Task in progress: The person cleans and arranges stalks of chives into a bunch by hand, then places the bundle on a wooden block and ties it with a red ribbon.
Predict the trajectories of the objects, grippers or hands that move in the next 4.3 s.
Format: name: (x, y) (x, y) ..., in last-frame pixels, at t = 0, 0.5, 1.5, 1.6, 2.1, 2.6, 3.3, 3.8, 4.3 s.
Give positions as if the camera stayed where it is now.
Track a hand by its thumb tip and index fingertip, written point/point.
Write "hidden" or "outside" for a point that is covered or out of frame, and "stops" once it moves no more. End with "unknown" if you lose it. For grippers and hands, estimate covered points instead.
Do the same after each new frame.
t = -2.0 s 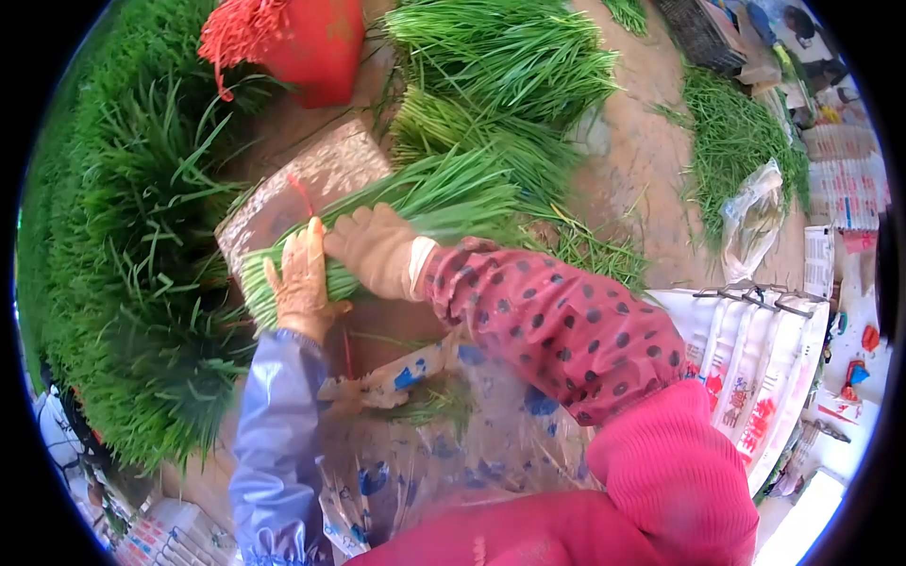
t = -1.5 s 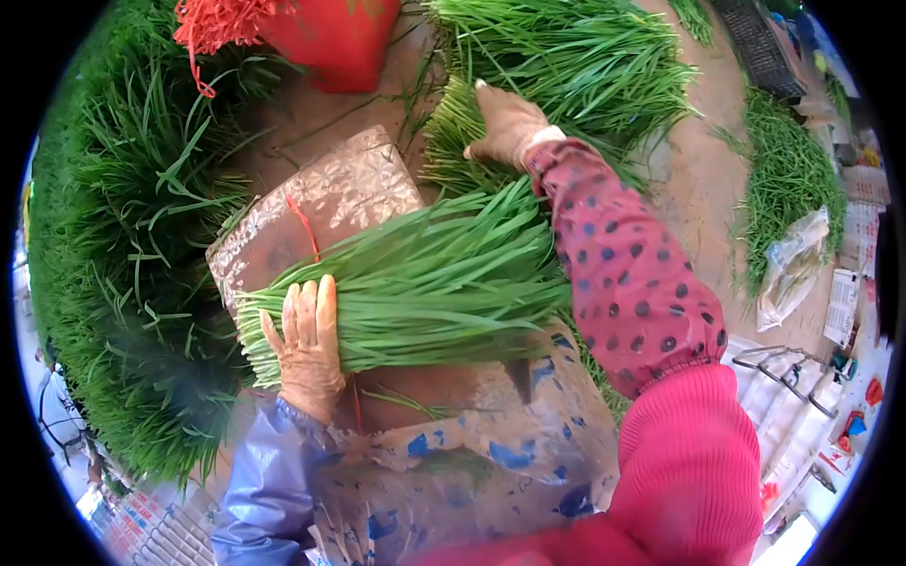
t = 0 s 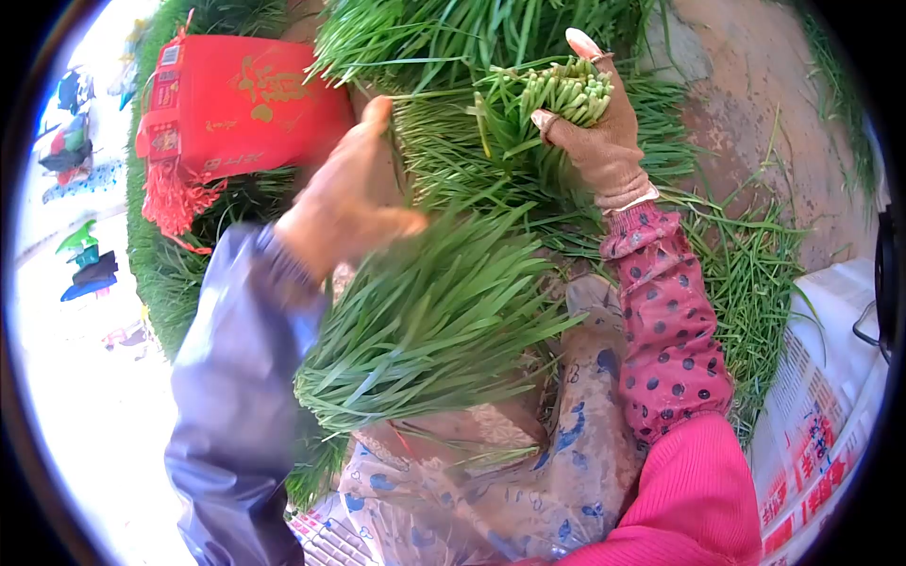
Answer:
bunch of green chives: (545, 110) (529, 120) (520, 103) (529, 101) (631, 157) (853, 335) hidden hidden outside
left hand: (423, 233)/(378, 103) (505, 70)/(534, 84) (521, 117)/(530, 109) (522, 124)/(530, 110) (445, 142)/(437, 60) outside/(471, 531) unknown
right hand: (539, 115)/(567, 42) (522, 154)/(544, 69) (513, 127)/(525, 91) (518, 128)/(533, 92) (636, 100)/(643, 84) unknown

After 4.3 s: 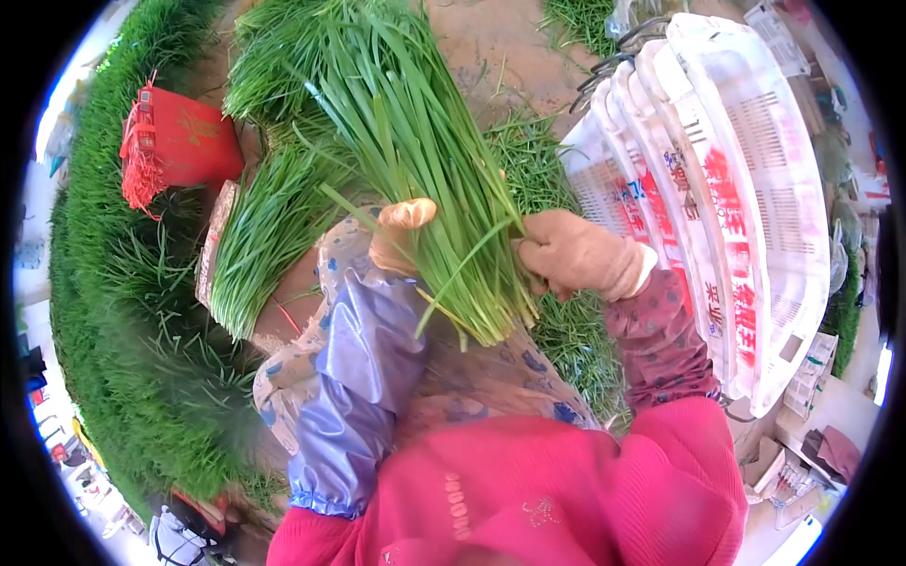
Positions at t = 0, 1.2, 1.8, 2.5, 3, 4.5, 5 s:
bunch of green chives: (422, 177) (513, 104) (499, 157) (541, 167) (419, 295) (392, 359) (344, 365)
left hand: (418, 211)/(475, 165) (491, 149)/(493, 142) (487, 178)/(485, 172) (521, 233)/(534, 234) (435, 262)/(496, 253) (358, 449)/(364, 451) (328, 452)/(338, 451)
right hand: (510, 244)/(522, 266) (487, 171)/(492, 142) (473, 172)/(477, 159) (517, 166)/(524, 152) (460, 437)/(453, 425) (539, 172)/(526, 171) (589, 209)/(570, 216)

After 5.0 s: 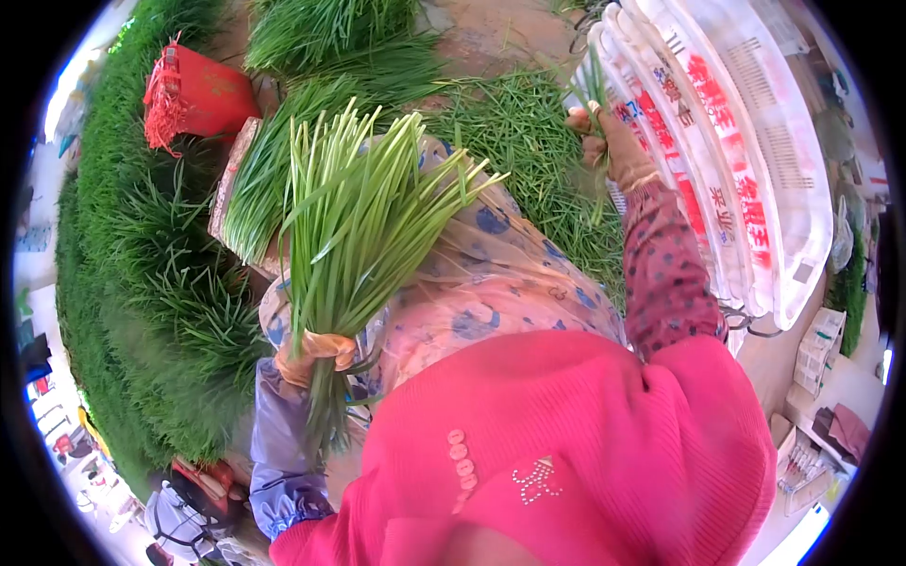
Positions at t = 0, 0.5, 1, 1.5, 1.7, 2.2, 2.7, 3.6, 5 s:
bunch of green chives: (361, 241) (368, 237) (365, 228) (368, 231) (375, 221) (373, 236) (365, 240) (379, 216) (421, 243)
left hand: (335, 340)/(345, 347) (361, 352)/(361, 330) (361, 329)/(362, 323) (359, 318)/(365, 342) (365, 316)/(383, 326) (371, 329)/(367, 339) (376, 329)/(374, 339) (389, 331)/(371, 280) (369, 330)/(374, 275)
right hand: (592, 105)/(576, 114) (514, 116)/(503, 109) (510, 148)/(528, 131) (550, 128)/(562, 109) (469, 163)/(474, 128) (548, 123)/(554, 101) (419, 226)/(407, 215) (429, 193)/(424, 150) (569, 128)/(570, 97)

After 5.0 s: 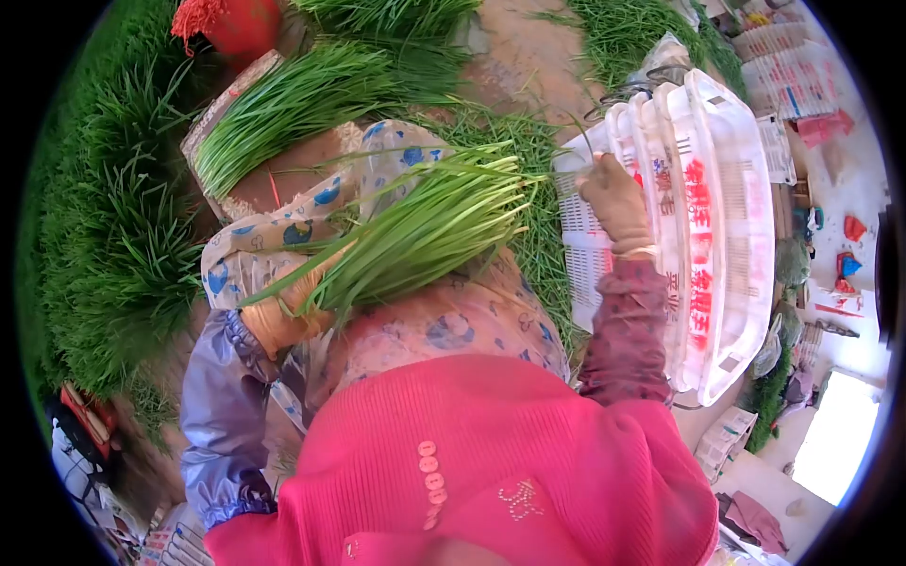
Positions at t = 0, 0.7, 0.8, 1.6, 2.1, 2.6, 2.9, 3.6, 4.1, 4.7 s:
bunch of green chives: (413, 233) (409, 214) (409, 218) (402, 234) (412, 235) (425, 227) (416, 225) (362, 206) (346, 190) (325, 190)
left hand: (329, 304)/(356, 249) (310, 241)/(387, 210) (307, 241)/(388, 214) (318, 240)/(394, 219) (322, 254)/(367, 223) (341, 257)/(378, 215) (339, 262)/(347, 221) (294, 292)/(292, 255) (275, 271)/(288, 279) (272, 298)/(275, 294)
right hand: (575, 182)/(585, 156) (606, 122)/(603, 133) (617, 132)/(616, 144) (511, 171)/(507, 167) (475, 188)/(470, 128) (499, 177)/(497, 161) (543, 154)/(548, 145) (494, 124)/(484, 114) (473, 144)/(458, 118) (457, 114)/(456, 110)

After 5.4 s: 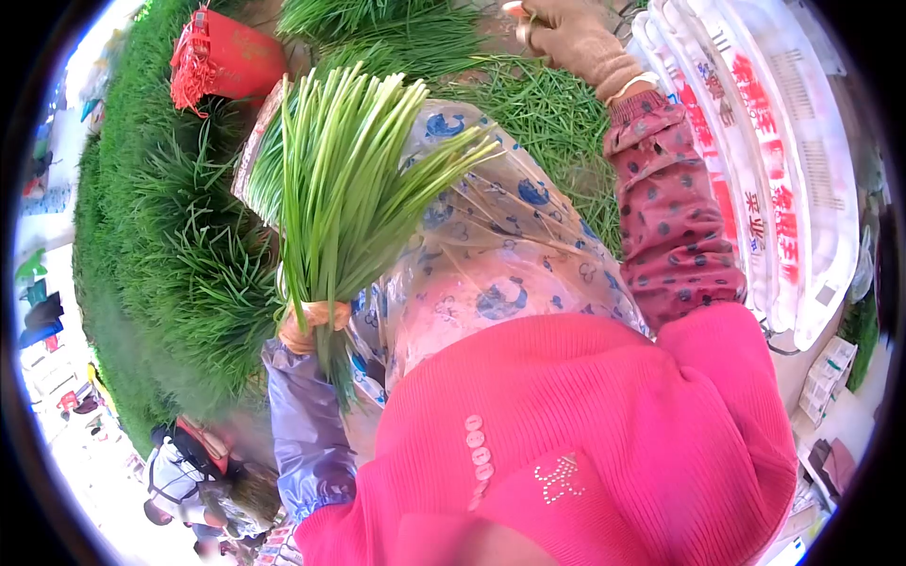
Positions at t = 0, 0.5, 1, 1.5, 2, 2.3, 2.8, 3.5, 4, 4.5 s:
bunch of green chives: (351, 205) (352, 199) (324, 209) (319, 213) (338, 201) (333, 221) (326, 174) (402, 238) (420, 222) (405, 233)
left hand: (327, 311)/(335, 319) (350, 303)/(352, 301) (318, 297)/(351, 272) (317, 315)/(352, 271) (330, 315)/(371, 273) (327, 325)/(350, 328) (348, 298)/(329, 252) (294, 395)/(261, 289) (406, 285)/(430, 214) (422, 277)/(417, 215)
right hand: (505, 40)/(503, 24) (438, 82)/(438, 75) (478, 135)/(467, 151) (482, 69)/(469, 67) (422, 137)/(411, 105) (512, 36)/(518, 23) (405, 97)/(369, 119) (413, 88)/(364, 125) (431, 52)/(394, 93) (424, 186)/(421, 161)

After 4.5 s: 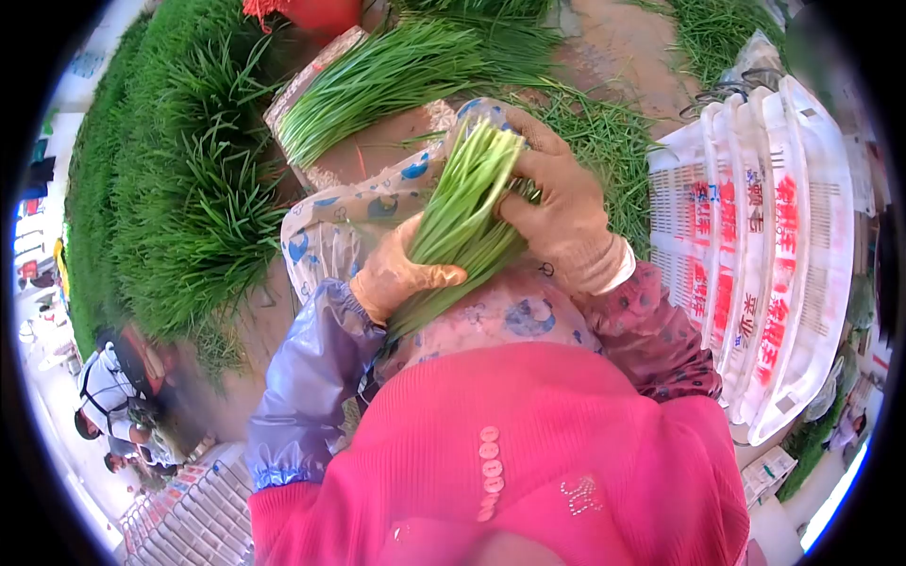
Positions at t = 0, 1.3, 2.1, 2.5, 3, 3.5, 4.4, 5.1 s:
bunch of green chives: (460, 226) (489, 231) (487, 227) (476, 230) (465, 229) (454, 238) hidden (513, 219)
left hand: (464, 275)/(469, 212) (476, 288)/(479, 234) (469, 285)/(474, 237) (459, 290)/(462, 242) (448, 309)/(452, 231) (453, 303)/(444, 202) (412, 250)/(361, 162) (349, 240)/(485, 75)
right hand: (500, 190)/(505, 165) (587, 161)/(584, 117) (639, 96)/(637, 68) (564, 177)/(560, 165) (548, 267)/(527, 167) (474, 193)/(451, 122) unknown

